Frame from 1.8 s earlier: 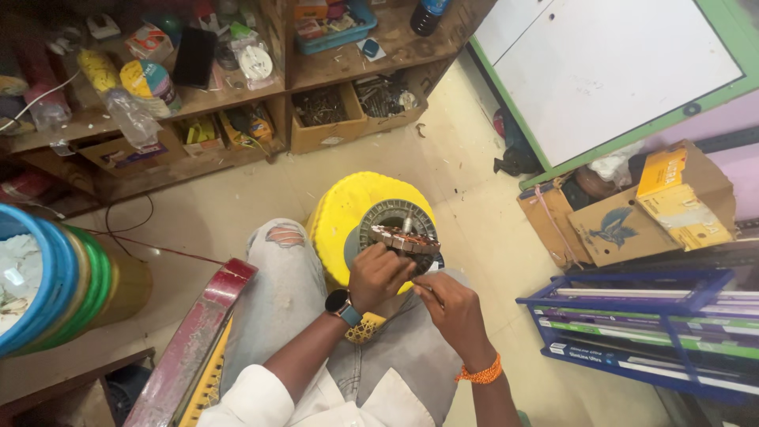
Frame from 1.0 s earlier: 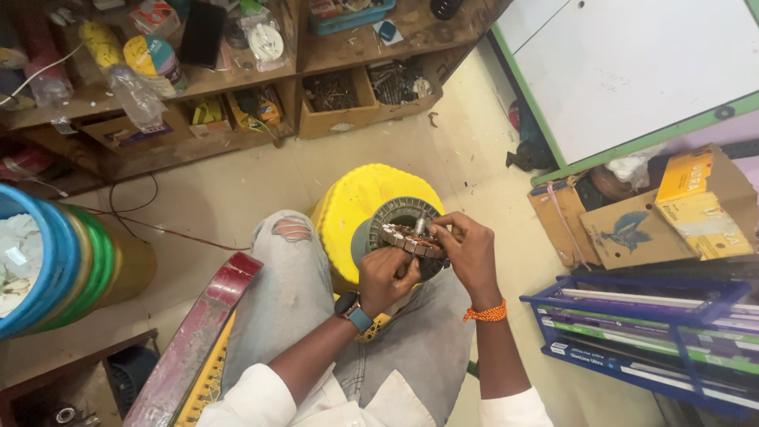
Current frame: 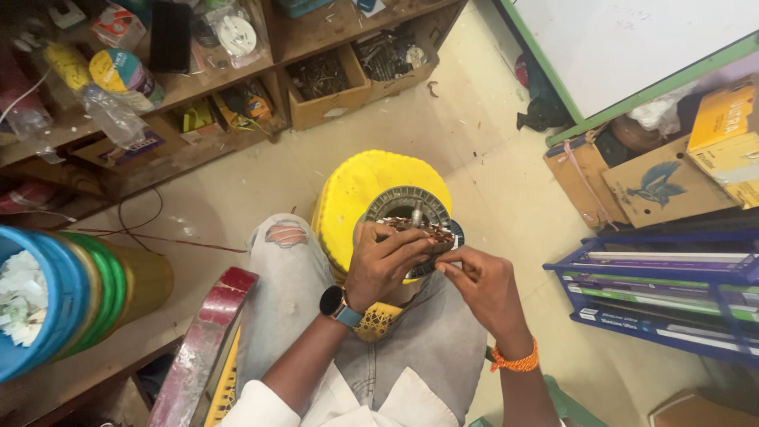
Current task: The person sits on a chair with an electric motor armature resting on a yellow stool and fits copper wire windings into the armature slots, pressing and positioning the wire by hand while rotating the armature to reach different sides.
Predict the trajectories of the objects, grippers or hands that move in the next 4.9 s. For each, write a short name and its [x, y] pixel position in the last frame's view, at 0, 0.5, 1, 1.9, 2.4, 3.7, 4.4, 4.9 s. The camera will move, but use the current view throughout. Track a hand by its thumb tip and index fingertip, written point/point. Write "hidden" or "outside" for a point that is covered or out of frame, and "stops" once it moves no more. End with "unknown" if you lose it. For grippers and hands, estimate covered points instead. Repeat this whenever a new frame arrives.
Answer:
motor armature with copper windings: [416, 235] [431, 235] [387, 193] [404, 206] [407, 215] [406, 222] [399, 218] [411, 224]
left hand: [424, 258]/[430, 241] [434, 265]/[447, 258] [388, 215]/[382, 220] [412, 228]/[417, 211] [416, 234]/[417, 217] [407, 241]/[401, 243] [401, 241]/[399, 235] [414, 241]/[421, 225]
right hand: [440, 264]/[445, 261] [440, 276]/[443, 271] [404, 213]/[407, 207] [433, 225]/[437, 219] [427, 236]/[430, 231] [419, 226]/[422, 221] [427, 205]/[429, 202] [440, 243]/[441, 237]

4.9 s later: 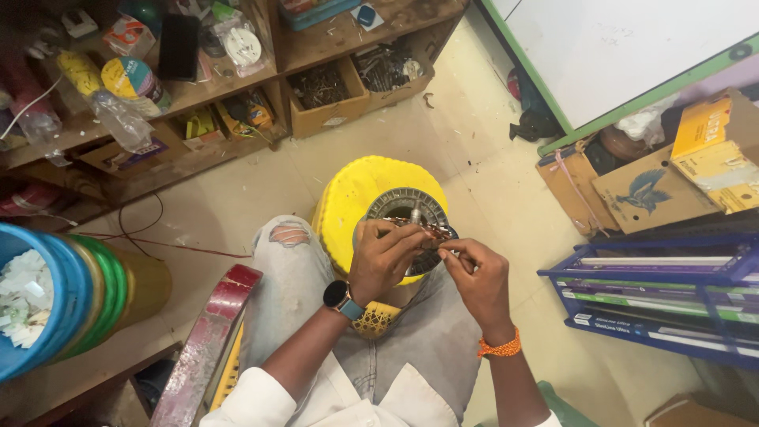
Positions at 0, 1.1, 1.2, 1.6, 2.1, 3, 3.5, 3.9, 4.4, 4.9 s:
left hand: [418, 250]/[425, 234] [416, 258]/[408, 260] [415, 255]/[408, 259] [413, 251]/[410, 254] [420, 254]/[427, 225] [415, 272]/[418, 269] [405, 254]/[399, 258] [415, 256]/[419, 235] [416, 250]/[422, 232] [410, 264]/[422, 256]
right hand: [444, 252]/[445, 246] [425, 227]/[426, 222] [421, 224]/[423, 219] [424, 218]/[427, 213] [467, 244]/[466, 242] [422, 284]/[424, 280] [420, 227]/[422, 222] [439, 222]/[442, 219] [435, 253]/[439, 248] [421, 280]/[425, 279]

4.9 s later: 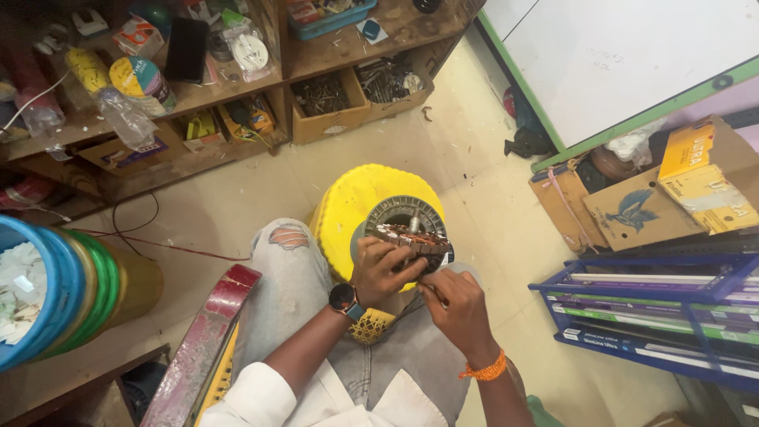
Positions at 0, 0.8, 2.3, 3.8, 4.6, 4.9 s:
left hand: [411, 270]/[423, 262] [406, 257]/[399, 260] [420, 256]/[428, 240] [423, 271]/[416, 267] [418, 255]/[416, 261] [421, 250]/[417, 253]
right hand: [422, 285]/[426, 284] [422, 228]/[428, 226] [447, 256]/[446, 258] [430, 293]/[433, 284] [423, 215]/[425, 213] [442, 215]/[444, 215]

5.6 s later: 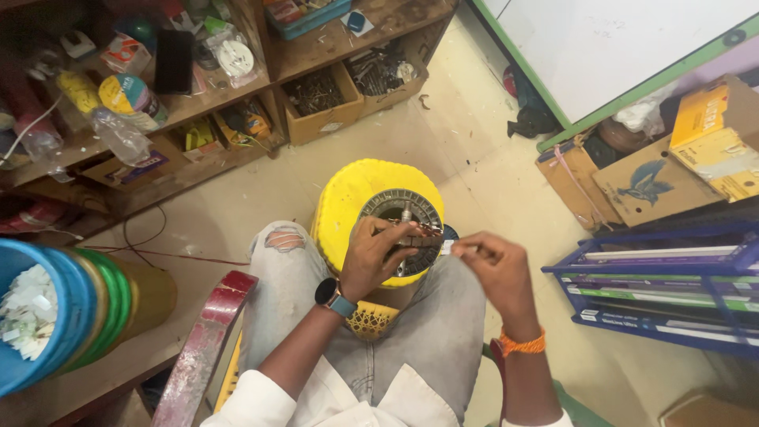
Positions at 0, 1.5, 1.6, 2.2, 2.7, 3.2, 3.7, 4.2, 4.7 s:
motor armature with copper windings: [410, 235] [394, 235] [396, 234] [402, 236] stops
left hand: [412, 251]/[413, 225] [398, 253]/[390, 255] [403, 253]/[400, 241] [406, 253]/[412, 236] [402, 257]/[397, 259] [398, 254]/[391, 260] [413, 252]/[416, 232] [402, 255]/[415, 242] [402, 260]/[395, 265]
right hand: [456, 250]/[456, 248] [414, 216]/[418, 212] [424, 218]/[427, 215] [418, 259]/[422, 255] [422, 279]/[425, 275] [410, 224]/[411, 220] [443, 237]/[445, 235] [417, 272]/[415, 267] [413, 264]/[417, 262]

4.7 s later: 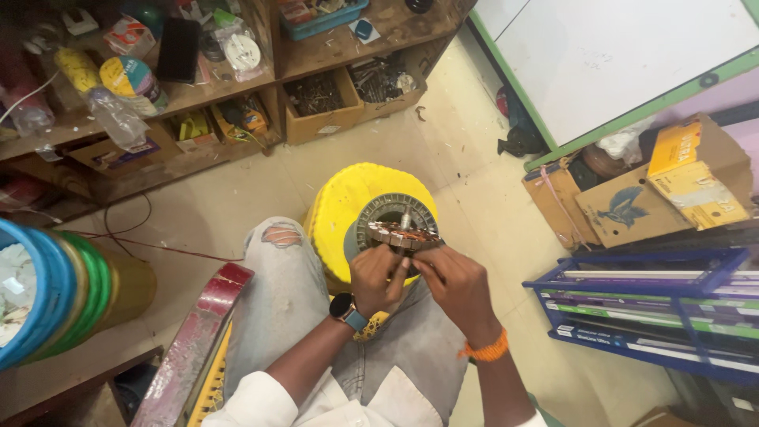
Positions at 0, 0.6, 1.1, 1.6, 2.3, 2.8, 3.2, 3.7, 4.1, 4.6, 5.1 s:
left hand: [405, 258]/[398, 262] [405, 251]/[396, 259] [414, 252]/[418, 232] [412, 254]/[416, 234] [412, 252]/[416, 233] [411, 252]/[415, 233] [410, 253]/[414, 234] [410, 271]/[415, 264] [400, 259]/[392, 265] [403, 262]/[403, 256] [413, 254]/[420, 237]
right hand: [417, 261]/[422, 259] [410, 223]/[416, 220] [436, 240]/[442, 236] [435, 251]/[439, 249] [425, 257]/[431, 255] [418, 261]/[423, 259] [420, 269]/[423, 268] [412, 284]/[411, 279] [431, 257]/[435, 255] [431, 217]/[433, 214] [439, 263]/[443, 261]

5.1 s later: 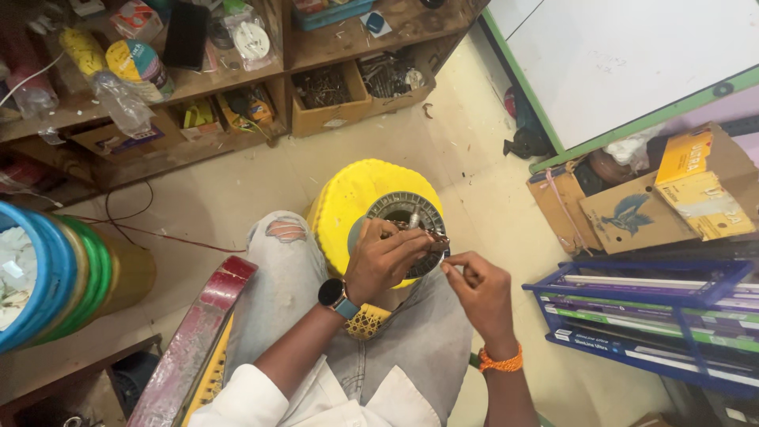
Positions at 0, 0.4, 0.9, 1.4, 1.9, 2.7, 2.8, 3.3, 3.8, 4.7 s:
left hand: [420, 257]/[428, 241] [418, 260]/[428, 244] [414, 266]/[429, 252] [413, 262]/[403, 263] [412, 253]/[405, 259] [417, 252]/[429, 234] [418, 254]/[429, 240] [416, 257]/[427, 238] [410, 257]/[424, 240] [408, 257]/[398, 262]
right hand: [446, 267]/[449, 265] [431, 269]/[435, 264] [420, 279]/[421, 275] [434, 275]/[439, 272] [423, 226]/[425, 223] [453, 253]/[454, 253] [449, 261]/[451, 260] [442, 264]/[446, 262] [419, 273]/[420, 269] [419, 229]/[422, 224]

